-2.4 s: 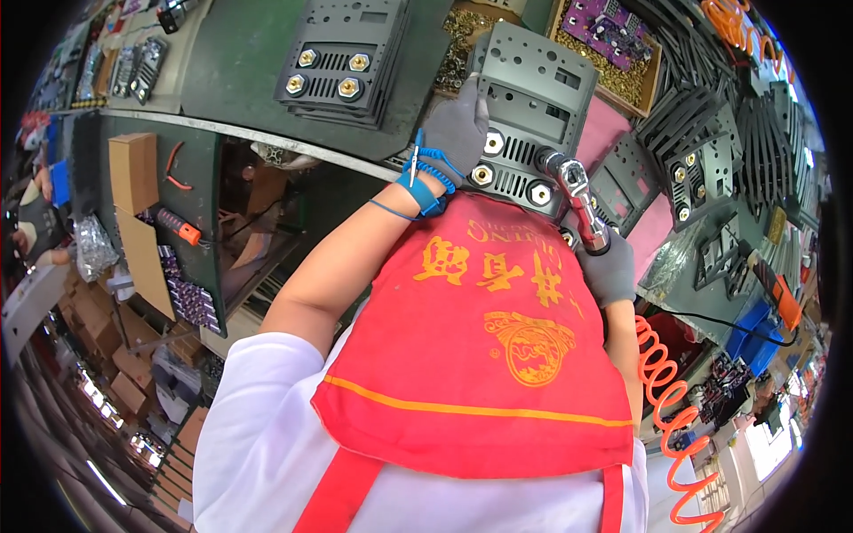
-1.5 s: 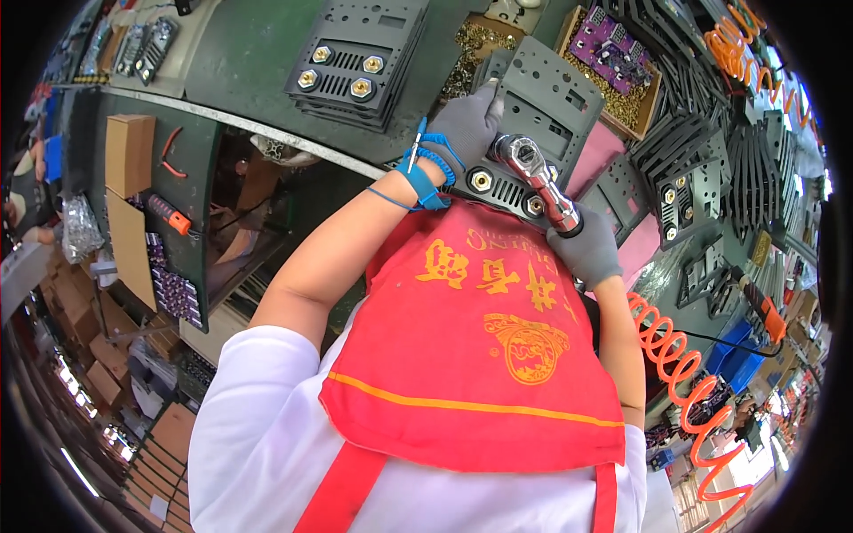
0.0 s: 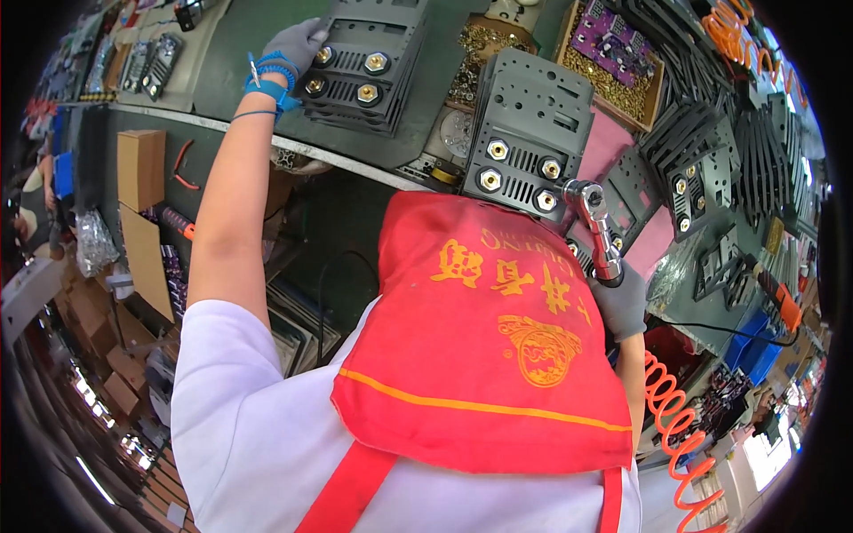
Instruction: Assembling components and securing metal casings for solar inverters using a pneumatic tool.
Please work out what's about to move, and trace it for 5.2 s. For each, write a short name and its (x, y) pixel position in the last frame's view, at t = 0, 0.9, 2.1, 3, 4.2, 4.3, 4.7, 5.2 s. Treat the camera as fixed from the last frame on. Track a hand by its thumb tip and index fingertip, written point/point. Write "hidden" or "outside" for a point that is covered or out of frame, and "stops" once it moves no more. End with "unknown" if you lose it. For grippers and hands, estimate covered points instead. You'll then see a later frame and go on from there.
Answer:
pneumatic ratchet wrench: (598, 233) (576, 228) (547, 203) (549, 213) (577, 214) (580, 207) (575, 207) (573, 209)
gray metal casing plate: (529, 147) (522, 145) (528, 143) (531, 144) (351, 48) stops
gray metal casing plate: (538, 83) (538, 83) (538, 83) (538, 83) (535, 117) stops
left hand: (319, 30)/(314, 20) (479, 134)/(472, 124) (485, 132)/(475, 124) (489, 142)/(480, 136) (487, 106)/(468, 92) (488, 110)/(473, 97) (482, 115)/(472, 100) (485, 114)/(477, 94)
right hand: (590, 276)/(602, 264) (576, 260)/(588, 249) (567, 239)/(572, 222) (558, 249)/(566, 231) (582, 252)/(593, 237) (581, 247)/(592, 233) stops

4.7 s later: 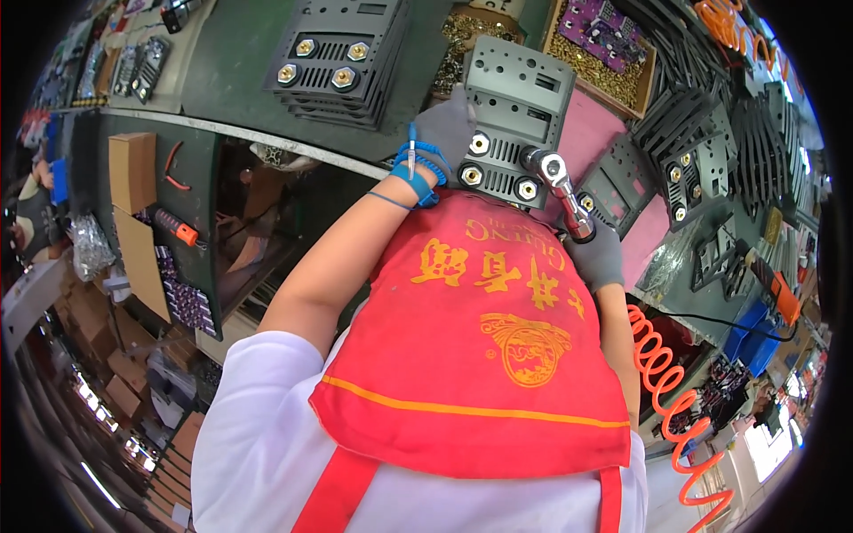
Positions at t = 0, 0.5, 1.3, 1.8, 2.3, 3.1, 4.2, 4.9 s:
pneumatic ratchet wrench: (566, 197) (564, 199) (536, 169) (538, 173) (579, 185) (561, 222) (551, 206) (531, 185)
gray metal casing plate: (517, 103) (520, 103) (523, 95) (526, 92) (333, 11) (335, 19) stops
gray metal casing plate: (498, 180) (498, 180) (498, 180) (498, 180) (498, 180) (498, 180) (506, 130) (516, 131)
left hand: (468, 106)/(459, 91) (472, 104)/(464, 84) (480, 102)/(470, 86) (477, 96)/(471, 77) (277, 9)/(279, 0) (459, 111)/(436, 91) (467, 122)/(457, 105) (476, 120)/(466, 109)
right hand: (567, 237)/(577, 222) (571, 234)/(581, 220) (541, 210)/(549, 196) (543, 214)/(551, 197) (570, 235)/(580, 226) (569, 258)/(578, 247) (566, 243)/(576, 225) (546, 223)/(552, 209)

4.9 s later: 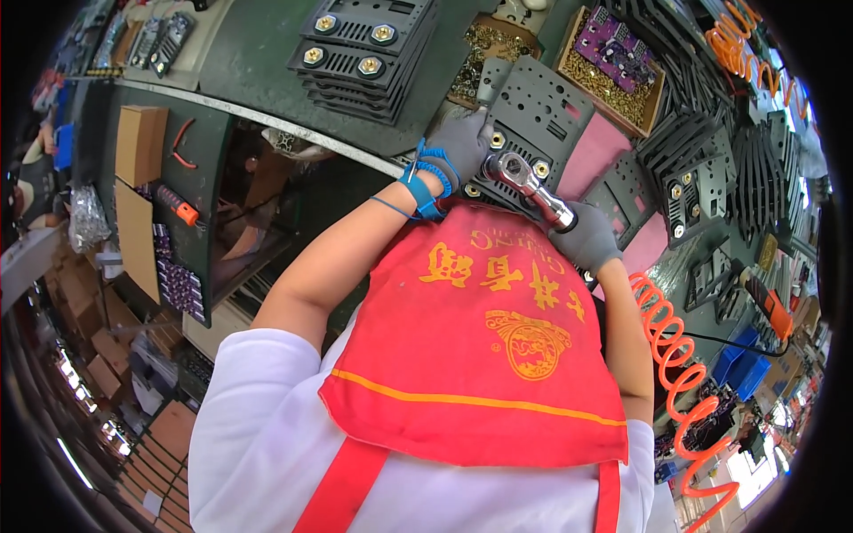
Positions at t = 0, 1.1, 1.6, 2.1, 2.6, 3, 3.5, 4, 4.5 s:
pneumatic ratchet wrench: (538, 193) (575, 210) (571, 210) (566, 213) (565, 213) (548, 181) (542, 177) (544, 186) (571, 203)
gray metal casing plate: (528, 140) (357, 24) stops
gray metal casing plate: (549, 87) (549, 87) (549, 87) (542, 112) (539, 114) (539, 115) (536, 118) (537, 123) outside
left hand: (490, 125)/(481, 114) (306, 13)/(301, 4) (481, 60)/(464, 54) (497, 104)/(487, 97) (494, 106)/(486, 99) (499, 98)/(489, 91) (502, 102)/(490, 96) (505, 105)/(493, 101) outside
right hand: (551, 231)/(557, 219) (569, 253)/(577, 236) (568, 250)/(576, 239) (562, 246)/(568, 235) (561, 246)/(566, 235) (556, 229)/(563, 216) (545, 225)/(551, 213) (544, 227)/(550, 216) (562, 247)/(573, 233)

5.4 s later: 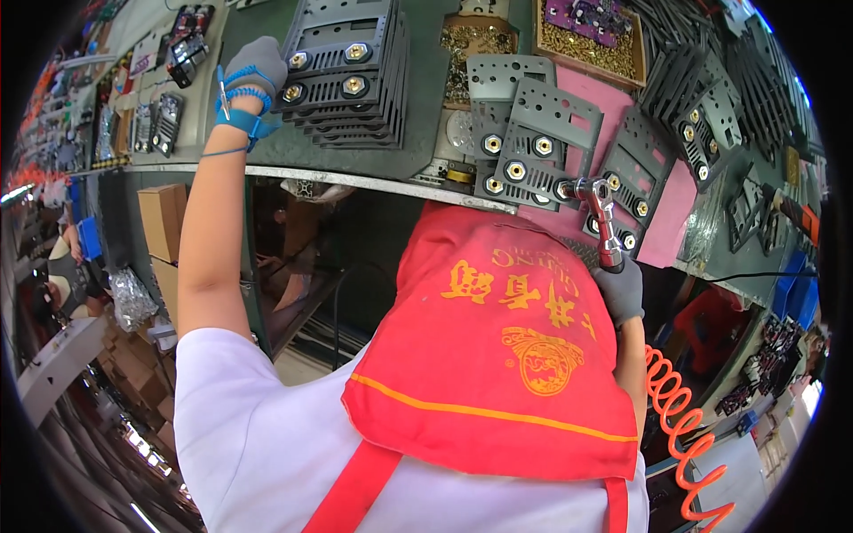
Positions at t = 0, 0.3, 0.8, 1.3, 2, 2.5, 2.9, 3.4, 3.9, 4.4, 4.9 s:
pneumatic ratchet wrench: (604, 227) (601, 225) (589, 226) (593, 219) (567, 191) (570, 194) (578, 189) (560, 186) (583, 200) (577, 186) (576, 182)
gray metal casing plate: (548, 143) (548, 143) (548, 143) (542, 145) (544, 135) (557, 122) (559, 104) (557, 99) (339, 40) stops
left hand: (278, 52)/(274, 53) (278, 49)/(268, 48) (509, 136)/(501, 127) (509, 130)/(500, 130) (511, 121)/(502, 122) (521, 112)/(514, 115) (524, 97)/(516, 103) (494, 73)/(489, 67) (284, 46)/(276, 48) (470, 105)/(454, 103) (483, 106)/(475, 113)
right hand: (595, 270)/(603, 264) (595, 269)/(602, 258) (594, 261)/(603, 249) (589, 258)/(596, 250) (576, 239)/(581, 219) (575, 235)/(582, 221) (575, 227)/(585, 215) (580, 218)/(593, 201) (581, 242)/(590, 225) (581, 226)/(590, 219) (572, 222)/(581, 218)

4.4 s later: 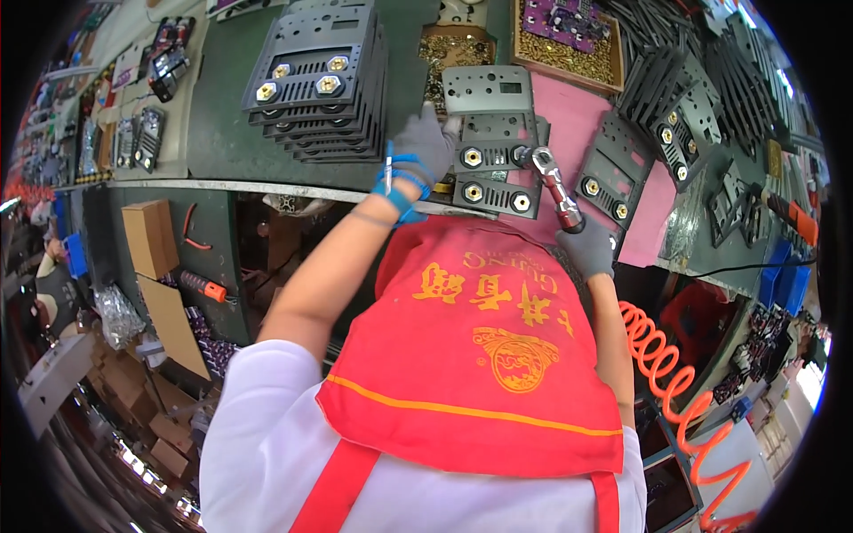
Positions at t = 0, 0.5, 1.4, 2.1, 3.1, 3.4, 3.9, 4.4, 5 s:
pneumatic ratchet wrench: (556, 191) (555, 187) (508, 175) (517, 182) (570, 211) (559, 232) (552, 237) (552, 236) (526, 213)
gray metal casing plate: (490, 120) (494, 112) (492, 113) (499, 122) (316, 43) stops
gray metal casing plate: (497, 195) (497, 195) (497, 195) (497, 195) (497, 195) (497, 195) (509, 157) (506, 159) (513, 155)
left hand: (448, 116)/(433, 114) (461, 115)/(454, 122) (460, 114)/(454, 120) (467, 117)/(461, 128) (266, 47)/(266, 46) (304, 35)/(297, 39) (478, 155)/(470, 151) (473, 157)/(470, 160) (479, 150)/(474, 152)
right hand: (561, 230)/(569, 223) (552, 227)/(561, 222) (521, 217)/(529, 203) (526, 226)/(534, 213) (562, 258)/(569, 254) (557, 270)/(566, 264) (554, 267)/(563, 255) (547, 270)/(556, 258) (540, 252)/(546, 236)

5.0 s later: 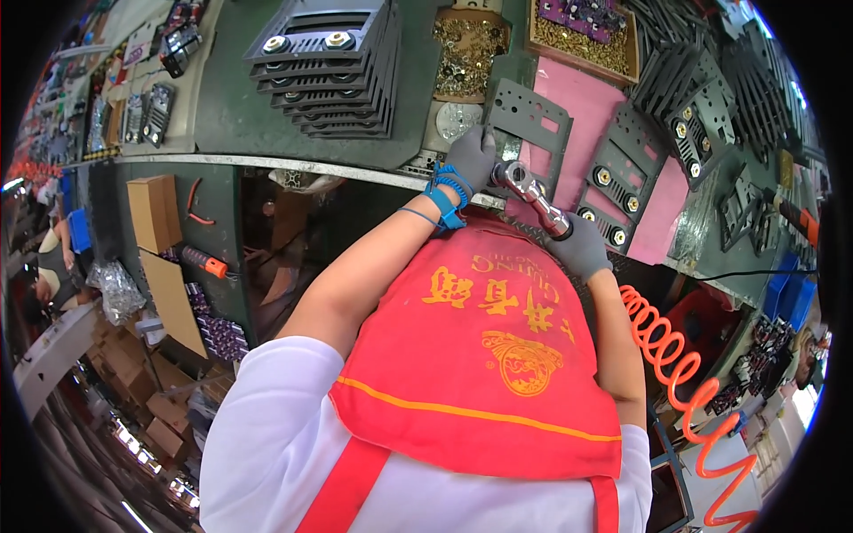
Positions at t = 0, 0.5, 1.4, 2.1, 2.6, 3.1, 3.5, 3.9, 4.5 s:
pneumatic ratchet wrench: (536, 200) (541, 192) (569, 183) (590, 217) (637, 248) (631, 244) (630, 246) (631, 249) (610, 221)
gray metal casing plate: (525, 139) (525, 126) (528, 59) (334, 2) (321, 7) stops
gray metal casing plate: (604, 225) (604, 225) (604, 225) (604, 225) (604, 225) (598, 227) (594, 231) (586, 230) (586, 230)
left hand: (490, 133)/(485, 136) (495, 123)/(488, 132) (467, 51)/(457, 37) (285, 8)/(274, 24) (588, 145)/(578, 128) (595, 150)/(587, 135) (592, 155)/(583, 134) (591, 151)/(583, 131) (595, 148)/(589, 129)
right hand: (548, 240)/(555, 225) (544, 232)/(550, 220) (574, 221)/(584, 201) (576, 261)/(583, 264) (620, 281)/(625, 280) (626, 273)/(629, 267) (625, 275)/(630, 269) (631, 274)/(637, 268) (618, 248)/(623, 242)

